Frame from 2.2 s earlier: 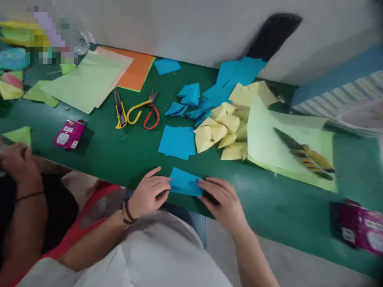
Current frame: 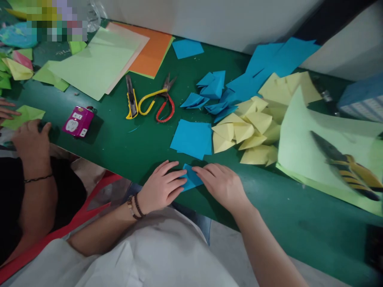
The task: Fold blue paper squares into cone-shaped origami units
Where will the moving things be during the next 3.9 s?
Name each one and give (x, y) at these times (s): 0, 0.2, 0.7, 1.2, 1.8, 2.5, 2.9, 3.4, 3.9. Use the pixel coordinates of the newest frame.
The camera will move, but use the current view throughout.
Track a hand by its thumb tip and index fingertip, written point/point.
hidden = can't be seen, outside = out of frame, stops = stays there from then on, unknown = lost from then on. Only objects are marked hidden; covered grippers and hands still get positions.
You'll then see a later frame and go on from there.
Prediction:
blue paper square: (191, 179) (193, 178) (195, 177) (194, 178) (194, 178) (195, 179) (196, 183) (197, 191) (188, 181)
left hand: (182, 188)/(187, 182) (183, 188)/(187, 182) (183, 188)/(187, 182) (182, 187)/(187, 182) (175, 182)/(188, 180) (180, 190)/(187, 183) (186, 184)/(196, 172) (177, 186)/(189, 194) (182, 189)/(175, 191)
right hand: (200, 171)/(194, 168) (207, 175)/(202, 168) (191, 207)/(189, 197) (226, 191)/(227, 188) (186, 190)/(188, 198) (209, 182)/(214, 173) (212, 191)/(212, 188) (215, 204)/(201, 195) (203, 186)/(199, 181)

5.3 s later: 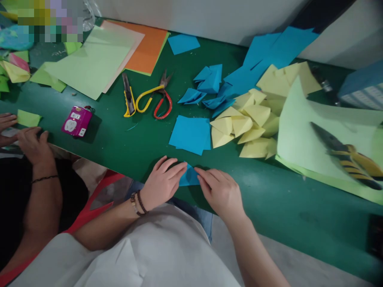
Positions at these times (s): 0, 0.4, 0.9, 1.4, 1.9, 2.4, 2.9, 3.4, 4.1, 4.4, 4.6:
blue paper square: (190, 176) (191, 176) (192, 176) (193, 176) (191, 177) (189, 175) (190, 174) (186, 177) (190, 173) (192, 189) (187, 188)
left hand: (179, 178)/(189, 168) (184, 180)/(188, 169) (184, 180)/(188, 168) (183, 180)/(187, 168) (174, 178)/(188, 171) (173, 173)/(188, 171) (173, 175)/(187, 171) (165, 189)/(186, 170) (182, 177)/(190, 160) (171, 181)/(180, 190) (171, 182)/(176, 190)
right hand: (200, 175)/(195, 169) (205, 178)/(203, 172) (190, 201)/(185, 196) (203, 193)/(199, 188) (214, 184)/(214, 180) (181, 183)/(182, 189) (167, 189)/(170, 195) (191, 183)/(193, 182) (208, 183)/(212, 187) (207, 197)/(197, 187) (206, 196)/(195, 194)

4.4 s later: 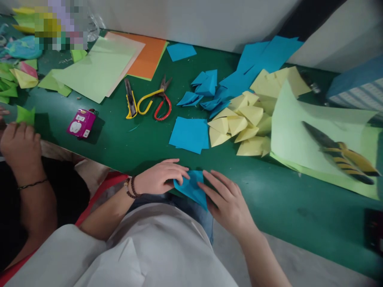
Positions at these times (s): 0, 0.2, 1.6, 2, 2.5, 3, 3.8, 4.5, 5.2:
blue paper square: (192, 186) (187, 185) (184, 176) (184, 177) (185, 177) stops
left hand: (171, 179)/(180, 187) (171, 180)/(176, 188) (177, 178)/(177, 176) (176, 180)/(178, 177) (176, 181)/(178, 176) (175, 181)/(179, 177) (169, 181)/(179, 177) (166, 181)/(178, 177) (169, 178)/(185, 173)
right hand: (207, 194)/(197, 185) (205, 193)/(195, 191) (194, 175)/(191, 171) (194, 176)/(191, 172) (196, 176)/(193, 170) (180, 209)/(178, 202) (205, 193)/(205, 190) (169, 193)/(168, 188) (199, 185)/(200, 186)

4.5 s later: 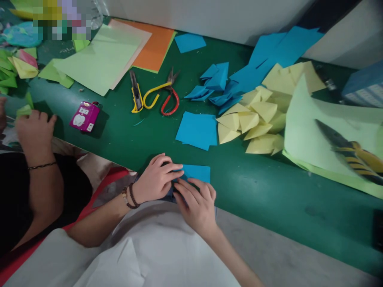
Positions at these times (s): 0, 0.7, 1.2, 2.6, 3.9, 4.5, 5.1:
blue paper square: (193, 174) (194, 175) (198, 181) (196, 170) stops
left hand: (173, 177)/(185, 173) (176, 174)/(193, 169) (181, 176)/(192, 185) (186, 168)/(193, 165) (189, 173)/(197, 174) (189, 173)/(197, 174) (182, 170)/(200, 170)
right hand: (176, 190)/(175, 184) (206, 182)/(207, 183) (203, 198)/(200, 190) (209, 172)/(203, 167) (201, 191)/(197, 187) (193, 197)/(193, 188) (205, 181)/(204, 183)

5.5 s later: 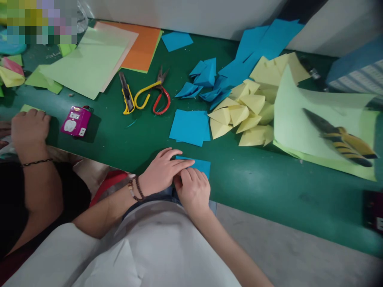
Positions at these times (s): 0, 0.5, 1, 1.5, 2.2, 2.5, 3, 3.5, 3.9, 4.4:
blue paper square: (196, 167) (194, 168) (198, 167) (195, 175) (196, 170) (198, 170) (196, 165) (196, 165) (196, 164) (199, 168)
left hand: (179, 169)/(194, 163) (181, 170)/(194, 164) (189, 170)/(208, 165) (177, 177)/(182, 184) (170, 176)/(185, 168) (181, 179)/(187, 176) (184, 184)/(197, 181) (185, 186)/(195, 180) (184, 184)/(196, 180) (185, 182)/(194, 179)
right hand: (178, 172)/(179, 179) (213, 170)/(213, 164) (210, 177)/(210, 177) (213, 186)/(201, 183) (207, 186)/(199, 184) (203, 189)/(196, 185) (201, 180)/(200, 179) (201, 180)/(198, 177) (201, 179)/(198, 177) (198, 204)/(195, 197)

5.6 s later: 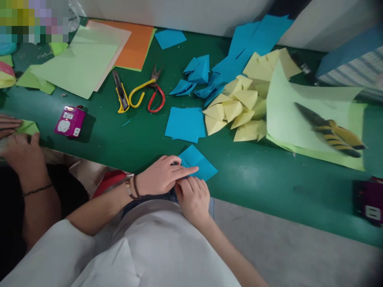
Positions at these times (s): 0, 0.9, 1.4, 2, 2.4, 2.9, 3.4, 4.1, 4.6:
left hand: (179, 178)/(197, 169) (182, 196)/(192, 179) (180, 195)/(188, 183) (181, 198)/(192, 183) (182, 199)/(192, 183) (185, 200)/(192, 183) (184, 198)/(192, 183) (185, 197)/(198, 177) (180, 194)/(189, 182)
right hand: (177, 181)/(178, 188) (211, 187)/(204, 185) (204, 175)/(201, 170) (203, 174)/(199, 172) (203, 172)/(199, 172) (213, 185)/(210, 181) (209, 193)/(209, 191) (193, 184)/(192, 190) (228, 172)/(217, 163)

